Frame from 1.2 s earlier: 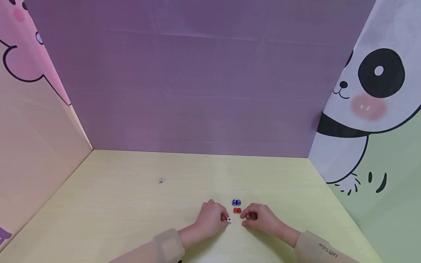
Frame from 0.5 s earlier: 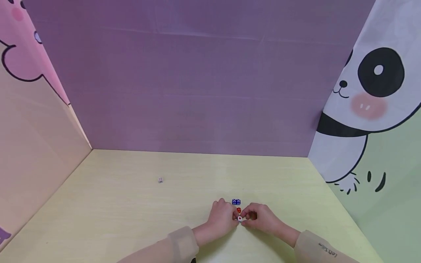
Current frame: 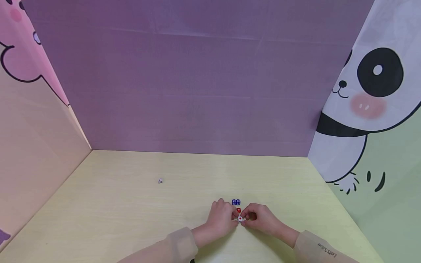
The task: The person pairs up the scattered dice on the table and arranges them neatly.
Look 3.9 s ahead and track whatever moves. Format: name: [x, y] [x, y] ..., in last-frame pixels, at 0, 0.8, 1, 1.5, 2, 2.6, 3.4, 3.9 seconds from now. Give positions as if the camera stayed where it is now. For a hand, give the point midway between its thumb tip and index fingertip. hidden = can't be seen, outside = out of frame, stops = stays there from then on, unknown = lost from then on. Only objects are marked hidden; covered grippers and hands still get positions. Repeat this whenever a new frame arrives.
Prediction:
small white die: [160, 180] [160, 180] [160, 180] [160, 180] [160, 180] [160, 181] [174, 192] [184, 201]
left hand: [231, 218] [203, 202] [193, 195] [170, 180] [157, 176] [157, 180] [170, 191] [181, 201]

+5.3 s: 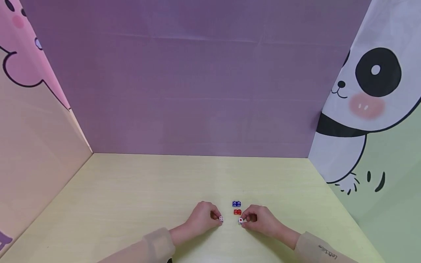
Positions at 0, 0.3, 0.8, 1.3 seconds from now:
small white die: [221, 218] [227, 220] [233, 220] [236, 220]
left hand: [216, 219] [222, 220] [228, 220] [230, 220]

